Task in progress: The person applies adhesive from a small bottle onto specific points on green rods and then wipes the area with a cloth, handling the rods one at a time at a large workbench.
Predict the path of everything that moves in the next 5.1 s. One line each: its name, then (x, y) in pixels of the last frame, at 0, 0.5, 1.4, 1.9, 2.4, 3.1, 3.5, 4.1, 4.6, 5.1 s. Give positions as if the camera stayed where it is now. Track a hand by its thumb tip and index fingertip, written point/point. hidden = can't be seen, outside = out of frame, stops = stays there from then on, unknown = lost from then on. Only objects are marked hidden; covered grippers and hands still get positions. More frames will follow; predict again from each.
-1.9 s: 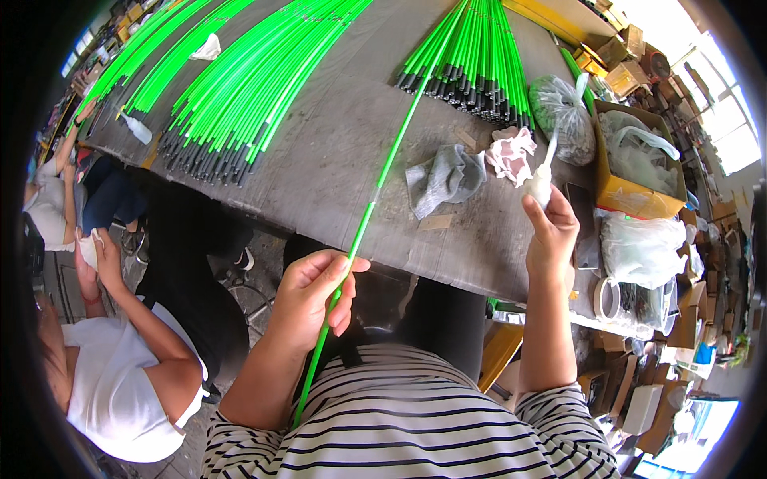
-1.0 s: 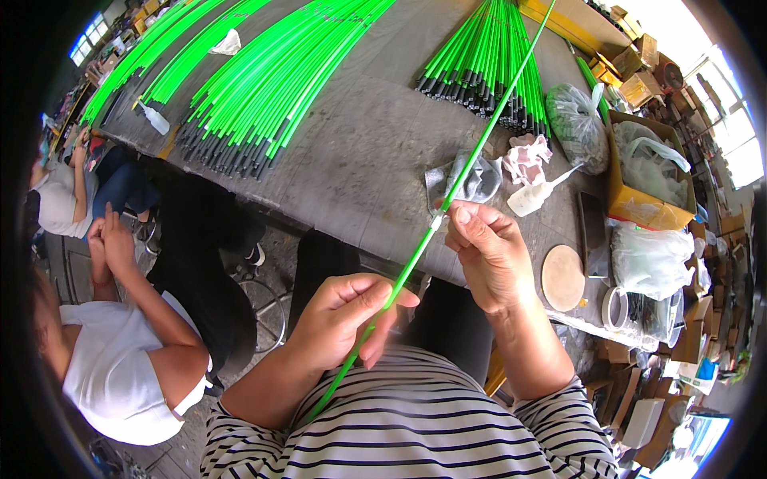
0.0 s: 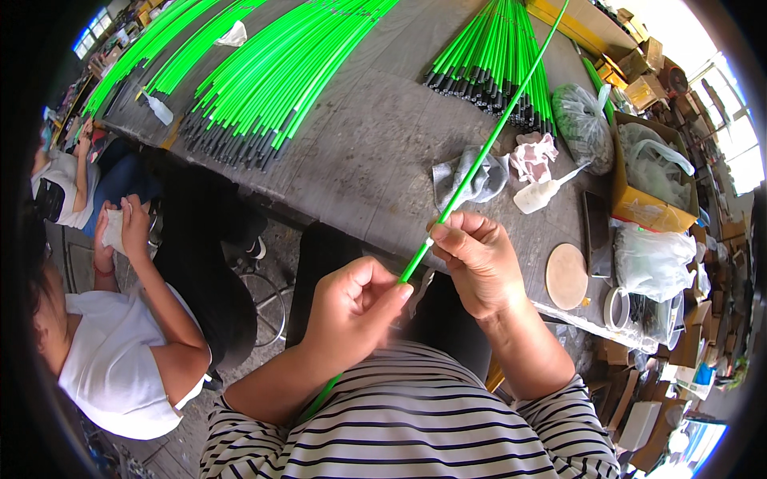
gray cloth: (471, 178) (471, 178) (471, 178) (471, 178) (472, 174) (403, 233) (426, 223) (423, 236) (423, 231) (426, 211)
green rod: (434, 232) (434, 238) (441, 244) (445, 242) (396, 202) (436, 214) (452, 217) (452, 221) (446, 220) (410, 200)
left hand: (404, 290)/(395, 295) (408, 286)/(394, 293) (410, 290)/(411, 313) (411, 281)/(386, 331) (371, 238)/(377, 274) (407, 269)/(390, 274) (417, 283)/(404, 285) (415, 281)/(411, 296) (405, 283)/(410, 292) (361, 258)/(387, 291)
right hand: (437, 234)/(435, 230) (444, 241)/(437, 233) (445, 255)/(438, 244) (434, 263)/(427, 257) (456, 202)/(461, 194) (445, 236)/(442, 230) (461, 225)/(469, 221) (460, 233)/(473, 234) (457, 224)/(465, 219) (458, 186)/(463, 179)

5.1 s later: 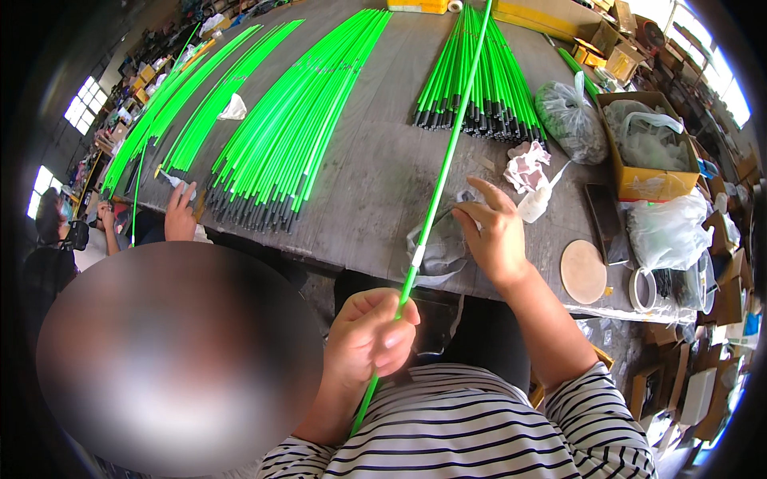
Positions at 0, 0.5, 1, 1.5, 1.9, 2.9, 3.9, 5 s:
green rod: (423, 239) (455, 50) (429, 119) (470, 59) hidden hidden hidden hidden
left hand: (390, 296)/(417, 320) (355, 262)/(357, 310) (381, 322)/(385, 328) (460, 101)/(453, 96) (485, 93)/(478, 74) (370, 182)/(361, 170) (385, 189)/(377, 176) (324, 170)/(316, 171)
right hand: (469, 214)/(472, 206) (382, 274)/(373, 285) (507, 207)/(497, 192) (513, 273)/(515, 273) (516, 276)/(518, 278) (507, 251)/(510, 261) (499, 257)/(503, 261) (526, 274)/(544, 295)

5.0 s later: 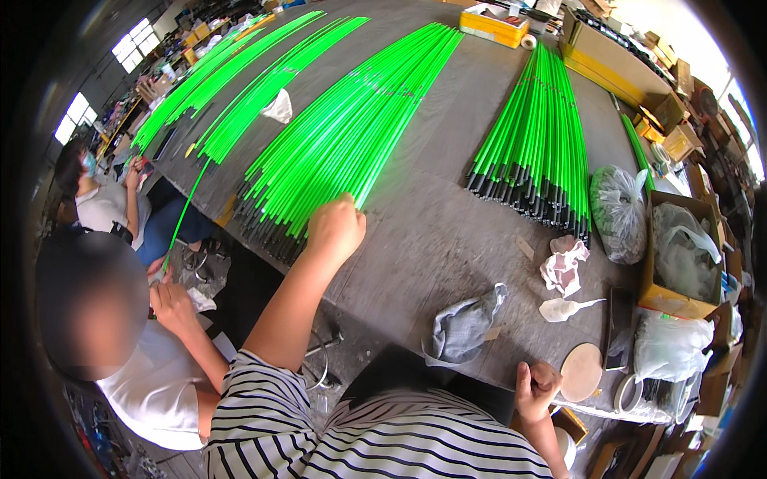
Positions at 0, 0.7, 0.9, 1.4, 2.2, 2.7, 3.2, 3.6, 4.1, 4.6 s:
small white glue bottle: (560, 309) (560, 309) (560, 309) (560, 309) (560, 309) (560, 304) (564, 359) (550, 362) stops
green rod: (393, 138) (373, 220) (447, 277) (491, 329) (502, 315) (495, 303) (489, 291) stops
left hand: (359, 210)/(350, 208) (354, 264)/(373, 293) (415, 314)/(432, 305) (460, 367)/(477, 335) (462, 363)/(478, 332) (459, 351)/(472, 319) (459, 347)/(466, 307) (459, 345)/(461, 306) (459, 341)/(449, 328) (456, 340)/(448, 335)
right hand: (523, 363)/(532, 385) (482, 349)/(499, 370) (478, 345)/(486, 364) (500, 327)/(488, 328) (521, 321)/(510, 316) (550, 313)/(568, 300) (549, 369)/(570, 350) (532, 376)/(559, 350) stops

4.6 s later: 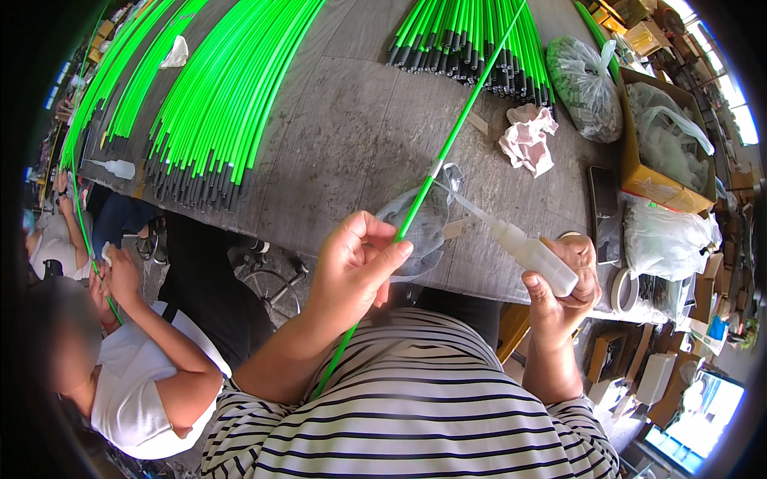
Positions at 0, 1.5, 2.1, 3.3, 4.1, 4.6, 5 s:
small white glue bottle: (537, 256) (558, 188) stops
green rod: (436, 169) (435, 170) (479, 193) (457, 209) (467, 226) stops
left hand: (405, 248)/(393, 242) (400, 249)/(399, 245) (419, 261)/(440, 275) (420, 266)/(414, 267) (419, 256)/(397, 316) (436, 270)/(412, 300) (419, 257)/(383, 309)
right hand: (514, 275)/(546, 242) (537, 190)/(549, 179) (505, 199)/(494, 196) (456, 210)/(454, 213) (480, 230)/(469, 220) (467, 228)/(464, 232) (467, 233)/(459, 226)

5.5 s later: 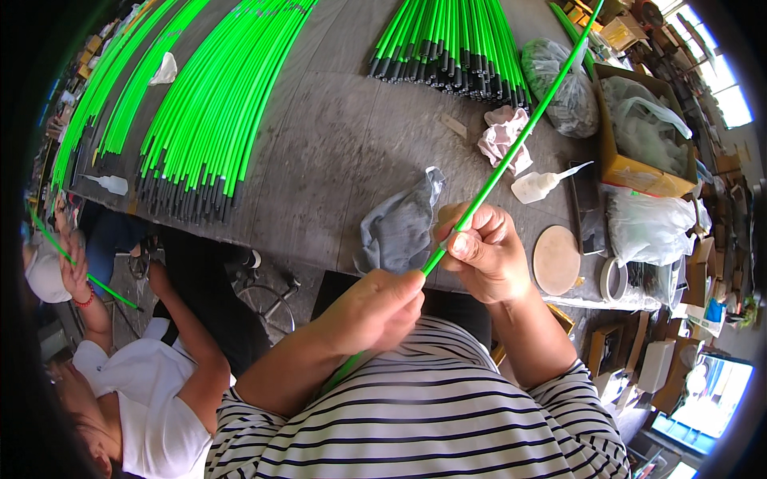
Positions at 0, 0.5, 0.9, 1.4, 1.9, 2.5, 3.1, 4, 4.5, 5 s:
gray cloth: (398, 224) (398, 224) (400, 232) (402, 212) (402, 201) (411, 206) (413, 201) (442, 170) stops
green rod: (455, 230) (389, 188) (395, 185) (425, 193) (438, 200) (442, 201) (439, 196) (602, 134) outside outside
left hand: (416, 270)/(387, 321) (370, 232)/(365, 276) (374, 232)/(371, 271) (396, 252)/(403, 268) (414, 266)/(398, 266) (408, 266)/(414, 276) (394, 261)/(406, 276) (384, 295)/(376, 320) (385, 80)/(389, 81) (457, 59)/(453, 39)
right hand: (455, 240)/(441, 236) (440, 215)/(448, 204) (415, 254)/(427, 224) (440, 221)/(442, 221) (436, 224)/(444, 217) (447, 223)/(460, 219) (440, 213)/(452, 209) (565, 176)/(539, 174) (447, 188)/(462, 157) (444, 193)/(453, 169)

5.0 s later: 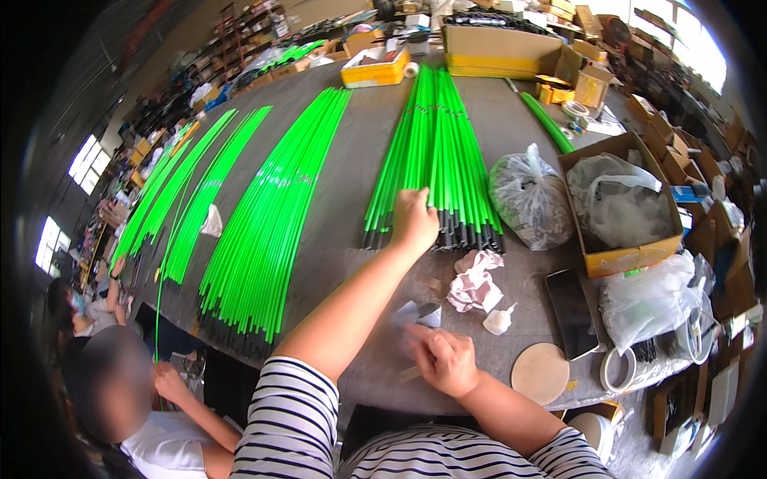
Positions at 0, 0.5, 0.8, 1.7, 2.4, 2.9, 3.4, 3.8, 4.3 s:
small white glue bottle: (497, 321) (497, 321) (497, 321) (497, 321) (497, 321) (511, 309) (475, 379) (463, 383) (461, 383)
green rod: hidden (315, 182) (307, 220) (386, 359) (410, 355) (394, 335) (383, 325) stops
left hand: (432, 211)/(426, 192) (298, 281)/(290, 279) (301, 295)/(302, 306) (367, 398)/(375, 368) (387, 406)/(396, 378) (378, 391)/(384, 362) (376, 386)/(374, 352) stops
right hand: (415, 343)/(413, 327) (414, 341)/(413, 332) (427, 330)/(426, 323) (398, 363)/(394, 365) (419, 353)/(409, 354) (498, 321)/(510, 314) (462, 391)/(479, 369) (450, 399)/(466, 372) (447, 399)/(465, 372)

